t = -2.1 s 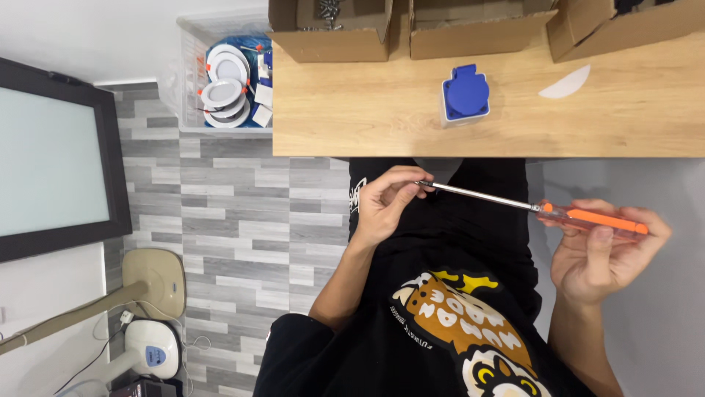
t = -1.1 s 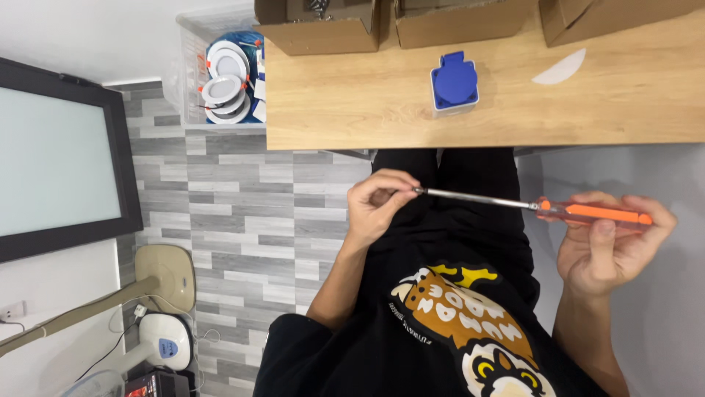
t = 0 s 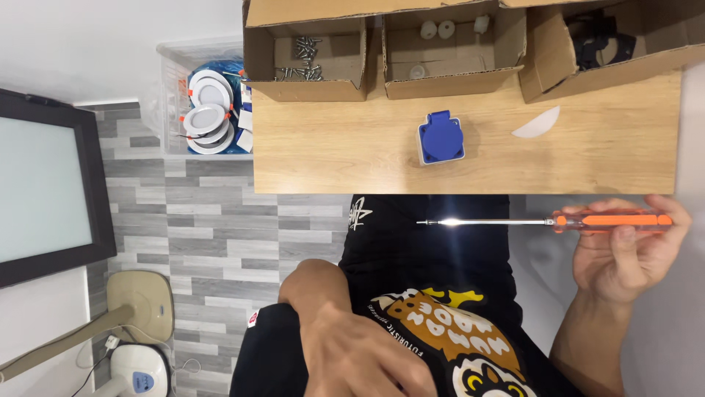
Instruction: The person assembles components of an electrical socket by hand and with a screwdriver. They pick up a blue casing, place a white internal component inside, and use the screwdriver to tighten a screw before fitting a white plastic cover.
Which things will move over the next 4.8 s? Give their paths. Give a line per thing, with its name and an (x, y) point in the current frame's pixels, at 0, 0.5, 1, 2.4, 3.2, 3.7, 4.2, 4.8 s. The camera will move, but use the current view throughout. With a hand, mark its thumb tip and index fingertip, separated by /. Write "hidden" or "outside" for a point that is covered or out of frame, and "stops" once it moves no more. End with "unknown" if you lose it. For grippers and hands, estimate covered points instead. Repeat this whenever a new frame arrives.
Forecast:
orange-handled screwdriver: (553, 222) (562, 224) (629, 166) (529, 115) (527, 126) (527, 118) (534, 113) (538, 134)
blue and white electrical socket: (441, 140) (441, 140) (441, 140) (443, 155) stops
small metal screw: (422, 223) (420, 224) (471, 177) (485, 162) (489, 166) (489, 166) (494, 168) (501, 168)
left hand: (341, 343)/(359, 313) (367, 348)/(368, 332) (475, 314)/(480, 296) (459, 181)/(461, 130) stops
right hand: (624, 225)/(650, 203) (642, 229)/(678, 201) outside (514, 93)/(581, 59) (537, 139)/(572, 28) (502, 103)/(555, 26) (491, 107)/(550, 26) (579, 121)/(564, 29)

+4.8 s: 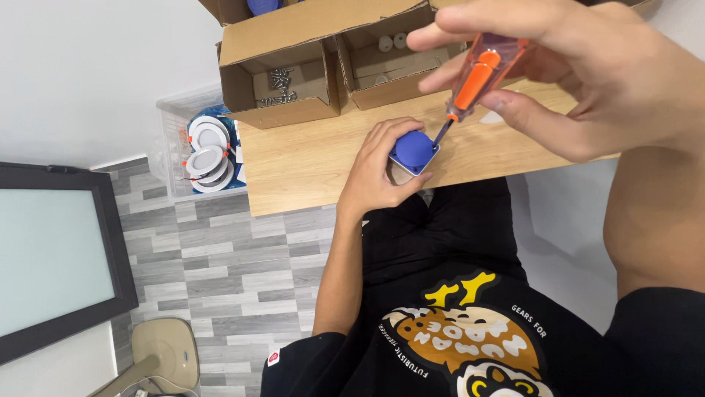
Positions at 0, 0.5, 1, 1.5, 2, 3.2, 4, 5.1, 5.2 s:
orange-handled screwdriver: (457, 111) (459, 97) (456, 115) (458, 101) (454, 120) (454, 105) (449, 103) (455, 99) (378, 66)
blue and white electrical socket: (413, 153) (414, 153) (412, 154) (413, 154) (414, 154) (414, 155) (414, 156) (426, 163) (427, 166)
small metal screw: (434, 147) (436, 147) (434, 146) (436, 147) (434, 145) hidden (424, 116) hidden hidden
right hand: (492, 95)/(446, 22) (409, 102)/(441, 27) (487, 104)/(430, 38) (403, 106)/(439, 45) (483, 112)/(410, 59) (422, 113)/(428, 63) (462, 124)/(450, 50) (469, 124)/(466, 104) (426, 64)/(417, 43)

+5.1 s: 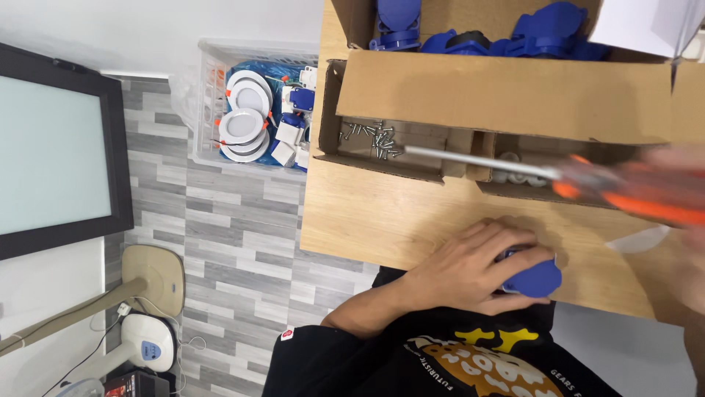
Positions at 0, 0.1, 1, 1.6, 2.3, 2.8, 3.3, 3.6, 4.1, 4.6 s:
orange-handled screwdriver: (567, 178) (523, 150) (544, 180) (600, 276) (641, 330) (615, 332) (616, 334) (621, 340) outside outside
small metal screw: hidden hidden (409, 139) (430, 212) (454, 261) (463, 290) (469, 306) (472, 314) (516, 360) outside
left hand: (541, 296)/(549, 252) (539, 299)/(542, 254) (551, 306)/(551, 250) (531, 322)/(515, 259) (461, 297)/(454, 264) (468, 294)/(471, 289) (468, 305)/(470, 303) (470, 314)/(471, 314) (493, 354)/(493, 350) outside/(547, 377)
right hand: (575, 216)/(577, 188) (606, 195)/(587, 141) (604, 221)/(695, 214) (656, 315)/outside outside (704, 383)/outside outside outside outside outside

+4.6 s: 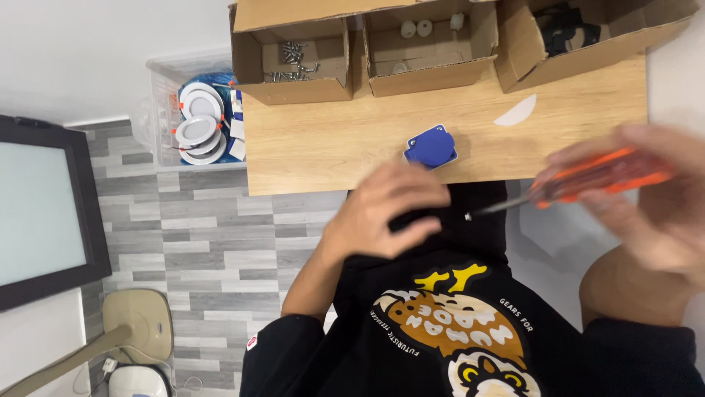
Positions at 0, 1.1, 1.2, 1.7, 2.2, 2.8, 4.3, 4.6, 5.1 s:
orange-handled screwdriver: (542, 195) (514, 120) (512, 119) (510, 122) (511, 116) (517, 123) (516, 118) (514, 133) (510, 117)
small metal screw: (468, 216) (460, 158) (461, 158) (468, 160) (471, 158) stops
left hand: (441, 225)/(445, 198) (445, 182)/(451, 127) (446, 183)/(451, 127) stops
right hand: (588, 193)/(604, 126) (539, 120)/(591, 14) (521, 120)/(588, 20) (490, 135)/(538, 42) (499, 125)/(538, 38) (548, 124)/(541, 36) (457, 118)/(517, 50) (541, 128)/(508, 79) (475, 122)/(509, 63)

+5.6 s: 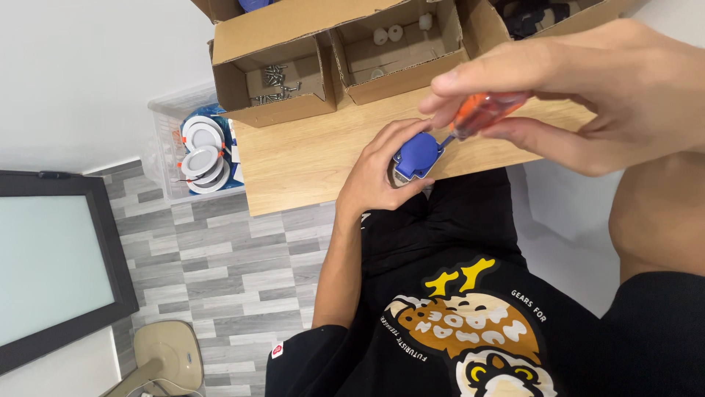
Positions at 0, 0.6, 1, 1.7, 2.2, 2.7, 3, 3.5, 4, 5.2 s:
orange-handled screwdriver: (463, 128) (457, 118) (460, 118) (466, 118) (463, 109) (476, 134) (495, 104) (380, 41) (329, 54) (512, 166)
blue and white electrical socket: (416, 156) (416, 157) (417, 156) (418, 157) (417, 158) (417, 159) (415, 165) (416, 163) (416, 131) (420, 137)
small metal screw: hidden hidden hidden hidden hidden hidden hidden hidden (274, 62) (370, 175)
left hand: (435, 180)/(429, 123) (434, 180)/(429, 125) (437, 180)/(430, 124) (438, 181)/(431, 124) (438, 181)/(431, 126) (437, 178)/(429, 132) (438, 183)/(424, 141) (439, 178)/(430, 143) (436, 160)/(413, 108) (382, 178)/(376, 161)
right hand: (491, 119)/(442, 76) (425, 130)/(440, 64) (459, 126)/(451, 48) (494, 105)/(456, 43) (447, 105)/(451, 48) (507, 141)/(493, 102) (560, 99)/(535, 64) (427, 44)/(434, 1) (354, 73)/(363, 39) (578, 164)/(619, 142)

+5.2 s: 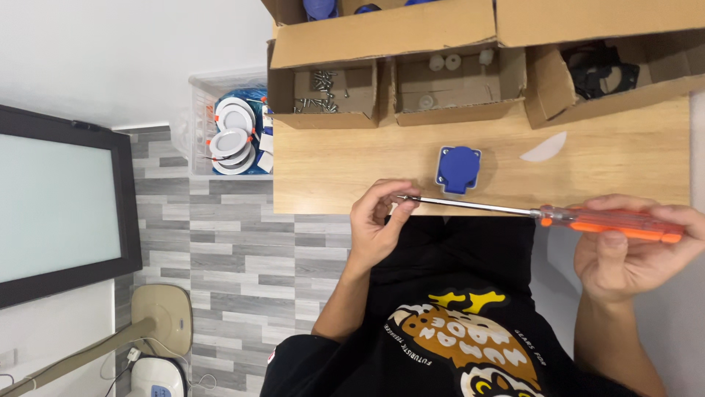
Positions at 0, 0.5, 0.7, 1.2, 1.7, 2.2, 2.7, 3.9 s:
orange-handled screwdriver: (544, 216) (552, 236) (556, 235) (598, 234) (598, 177) (554, 168) (523, 156) (531, 165)
blue and white electrical socket: (458, 169) (458, 169) (458, 169) (458, 169) (455, 177) (457, 187) stops
small metal screw: (401, 197) (422, 219) (426, 227) (455, 233) (479, 190) stops
left hand: (412, 203)/(410, 185) (422, 224)/(420, 219) (427, 233)/(425, 229) (447, 231)/(449, 194) (456, 204)/(471, 162) (470, 207)/(474, 163) stops
right hand: (614, 230)/(661, 216) (618, 253)/(660, 236) (620, 249)/(665, 230) (700, 248)/(649, 205) outside/(650, 137) (606, 155)/(684, 79) (517, 157)/(576, 78) (475, 168)/(561, 126)

